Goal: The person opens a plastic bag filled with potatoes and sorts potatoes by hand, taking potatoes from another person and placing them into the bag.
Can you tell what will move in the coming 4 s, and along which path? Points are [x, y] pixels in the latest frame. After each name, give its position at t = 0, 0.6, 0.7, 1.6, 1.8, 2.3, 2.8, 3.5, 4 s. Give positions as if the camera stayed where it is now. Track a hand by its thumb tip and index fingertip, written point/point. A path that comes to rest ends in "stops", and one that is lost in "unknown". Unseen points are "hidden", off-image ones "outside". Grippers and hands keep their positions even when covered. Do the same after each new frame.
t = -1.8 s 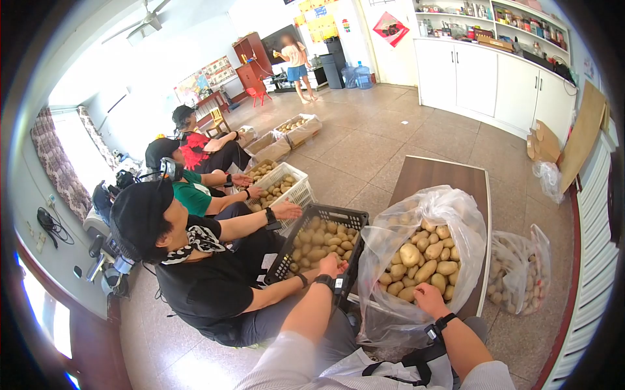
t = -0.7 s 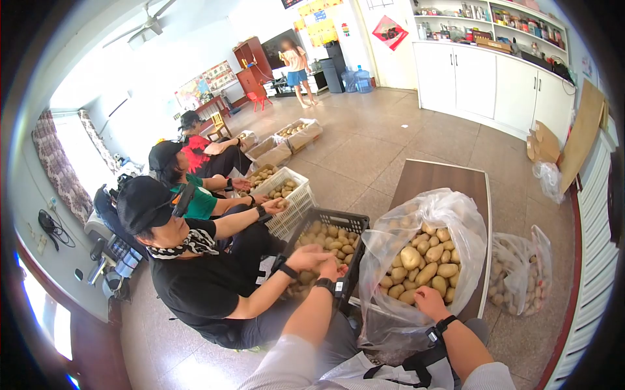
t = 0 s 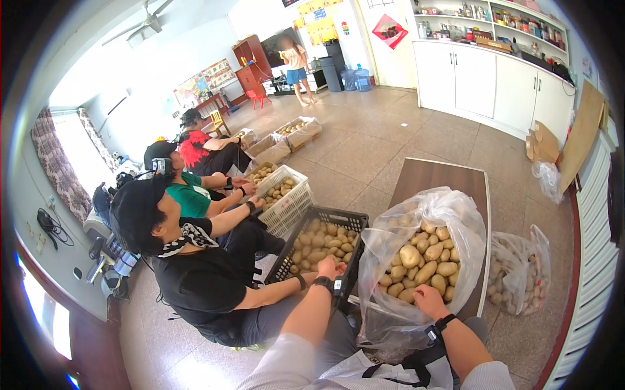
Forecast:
small tan potato: hidden hidden hidden hidden hidden [433, 284] [423, 288] [404, 283] [385, 268]
left hand: [332, 254]/[334, 256] [331, 255]/[333, 254] [329, 256]/[331, 255] [327, 256]/[328, 254] [334, 254]/[337, 252] [349, 250]/[353, 249] [386, 265]/[386, 268] [409, 287]/[409, 279] [392, 261]/[392, 265]
right hand: [415, 293]/[416, 292] [416, 291]/[416, 290] [416, 290]/[417, 287] [423, 295]/[427, 288] [425, 291]/[426, 288] [423, 296]/[424, 290] [419, 291]/[423, 283] [411, 277]/[407, 290] [423, 293]/[428, 291]

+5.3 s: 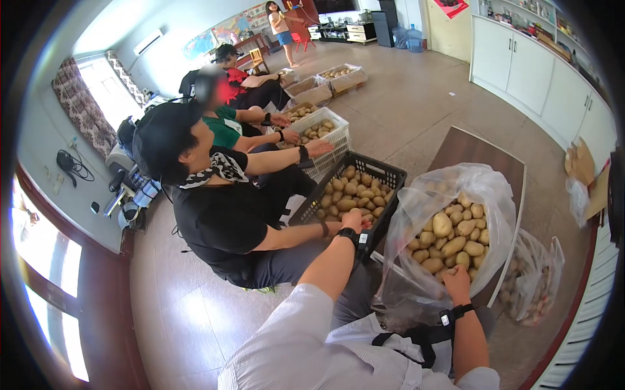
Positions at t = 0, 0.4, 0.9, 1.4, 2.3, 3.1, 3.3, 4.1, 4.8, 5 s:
left hand: [359, 208]/[362, 208] [359, 207]/[363, 209] [371, 205]/[374, 205] [383, 206]/[384, 207] [386, 208]/[387, 208] [388, 210]/[388, 210] stops
right hand: [446, 271]/[455, 268] [449, 263]/[452, 262] [449, 259]/[448, 260] [444, 259]/[443, 258] [451, 254]/[444, 263] [451, 255]/[444, 264] [450, 255]/[444, 263] stops

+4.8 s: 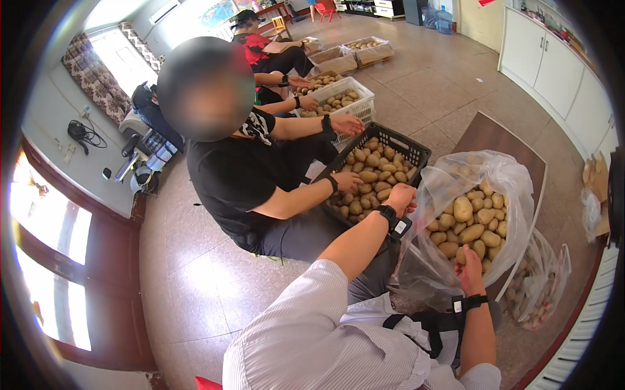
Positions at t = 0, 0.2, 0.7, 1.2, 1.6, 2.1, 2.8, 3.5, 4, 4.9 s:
oval yellow-brown potato: [462, 255] [461, 255] [463, 255] [462, 256] [461, 256] [462, 256] [460, 252] [455, 245] [447, 220] [400, 188]
left hand: [416, 187]/[415, 188] [416, 188]/[415, 188] [415, 188]/[415, 189] [414, 191]/[414, 193] [432, 207]/[427, 210] [434, 207]/[430, 211] [445, 217]/[442, 217] [461, 231]/[451, 235] [456, 223]/[452, 226] [402, 174]/[404, 177]
right hand: [468, 243]/[462, 251] [466, 245]/[461, 250] [462, 248]/[460, 250] [459, 251]/[460, 253] [455, 252]/[456, 254] [456, 252]/[457, 253] [455, 248]/[456, 250] [452, 247]/[452, 242] [459, 248]/[461, 242] [460, 257]/[465, 250]

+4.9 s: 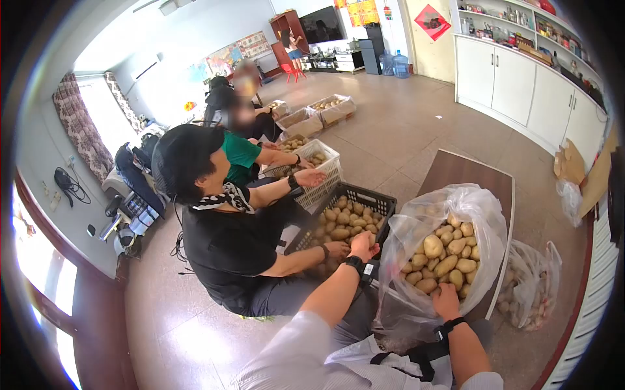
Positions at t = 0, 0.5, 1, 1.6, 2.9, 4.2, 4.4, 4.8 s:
oblong tan potato: [427, 286] [427, 286] [427, 286] [425, 286] [429, 281] [355, 240] [352, 241] hidden
left hand: [369, 226]/[371, 229] [356, 234]/[362, 238] [354, 237]/[356, 235] [371, 231]/[374, 233] [434, 279]/[432, 274] [358, 234]/[360, 240] [359, 237]/[360, 241] [357, 243]/[355, 243]
right hand: [438, 289]/[441, 282] [432, 296]/[440, 283] [427, 293]/[431, 276] [426, 293]/[433, 277] [441, 269]/[431, 281] [437, 277]/[446, 258] [438, 279]/[444, 261] [437, 282]/[441, 269]

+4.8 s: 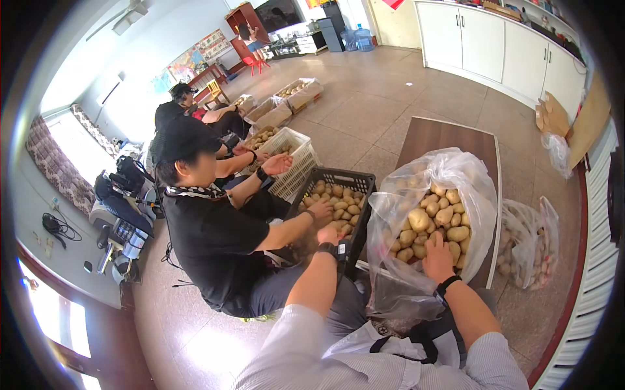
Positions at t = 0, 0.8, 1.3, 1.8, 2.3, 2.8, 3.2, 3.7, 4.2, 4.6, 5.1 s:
large oblong tan potato: [436, 239] [432, 248] [410, 246] [407, 235] [350, 217] [338, 224] hidden hidden hidden hidden hidden
oval yellow potato: hidden hidden hidden hidden hidden hidden hidden [451, 247] [447, 246] [425, 250] [413, 238]
left hand: [340, 227]/[338, 228] [373, 219]/[372, 220] [414, 248]/[409, 242] [411, 237]/[408, 238] [353, 208]/[352, 212] [341, 217]/[343, 221] [348, 227]/[342, 226] [380, 214]/[378, 212] [411, 235]/[406, 226] [425, 252]/[424, 235] [420, 235]/[417, 234]
right hand: [428, 256]/[430, 242] [430, 255]/[433, 246] [419, 233]/[412, 239] [419, 230]/[416, 239] [435, 249]/[440, 235] [436, 251]/[439, 240] [443, 252]/[451, 240] [448, 256]/[453, 241] [442, 249]/[450, 237] [430, 248]/[424, 244] [430, 250]/[433, 249]

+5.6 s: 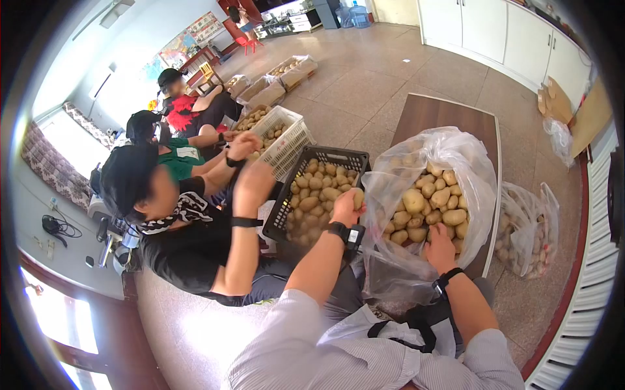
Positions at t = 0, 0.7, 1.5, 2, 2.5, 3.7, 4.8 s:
oval yellow potato: [356, 198] [337, 208] hidden hidden hidden hidden hidden
round tan potato: hidden hidden hidden hidden [428, 244] [414, 235] [338, 206]
left hand: [364, 194]/[363, 191] [338, 202]/[342, 207] [328, 200]/[330, 203] [331, 197]/[332, 192] [346, 195]/[344, 191] [409, 221]/[407, 221] [336, 192]/[340, 197]
right hand: [429, 241]/[433, 224] [428, 243]/[433, 227] [423, 254]/[421, 243] [424, 257]/[420, 245] [424, 245]/[424, 234] [416, 246]/[416, 240] [423, 263]/[430, 257]

